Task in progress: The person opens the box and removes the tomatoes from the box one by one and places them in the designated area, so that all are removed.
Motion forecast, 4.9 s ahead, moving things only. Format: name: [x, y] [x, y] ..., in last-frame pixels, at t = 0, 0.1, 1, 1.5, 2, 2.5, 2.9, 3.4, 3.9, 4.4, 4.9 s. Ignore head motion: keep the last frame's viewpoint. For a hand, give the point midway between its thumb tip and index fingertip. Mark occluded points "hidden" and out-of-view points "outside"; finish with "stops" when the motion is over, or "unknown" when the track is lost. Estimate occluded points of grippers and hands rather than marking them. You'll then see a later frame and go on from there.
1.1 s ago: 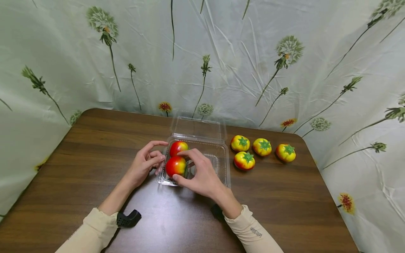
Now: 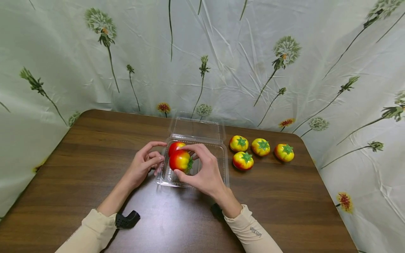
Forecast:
red and yellow tomato: [180, 161] [181, 160] [187, 159] [191, 157] [200, 156] [222, 154] [240, 154] [257, 155] [268, 158] [268, 158] [265, 161]
right hand: [176, 160] [177, 160] [181, 156] [184, 156] [193, 155] [216, 153] [235, 152] [254, 153] [266, 155] [265, 156] [263, 159]

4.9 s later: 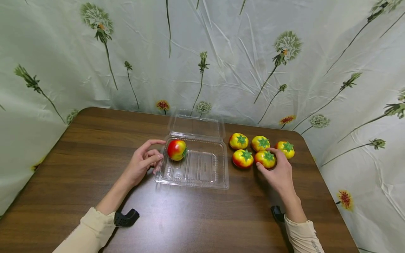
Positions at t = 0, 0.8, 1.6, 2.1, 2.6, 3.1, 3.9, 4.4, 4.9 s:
right hand: [262, 157] [261, 159] [263, 158] [263, 157] [265, 156] [264, 154] [243, 147] [221, 142] [203, 140]

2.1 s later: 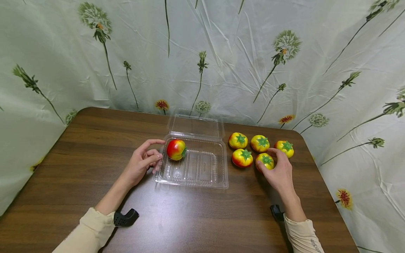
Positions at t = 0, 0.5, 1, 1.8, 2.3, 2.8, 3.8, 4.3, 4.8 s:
right hand: [263, 157] [264, 156] [263, 154] [242, 146] [221, 142] [203, 140] [176, 146] [175, 146] [170, 151]

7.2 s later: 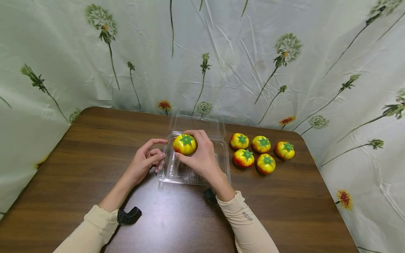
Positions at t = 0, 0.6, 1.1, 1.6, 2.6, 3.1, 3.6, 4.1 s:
red and yellow tomato: [185, 145] [193, 144] [211, 143] [228, 143] [263, 150] [281, 154] [294, 158] [292, 162]
right hand: [178, 145] [187, 143] [205, 142] [222, 142] [259, 149] [278, 152] [291, 155] [290, 160]

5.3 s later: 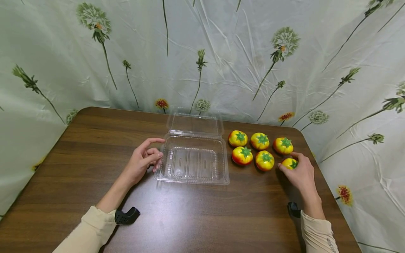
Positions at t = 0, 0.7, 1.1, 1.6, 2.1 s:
right hand: [286, 159] [287, 157] [289, 154] [284, 150] [271, 150]

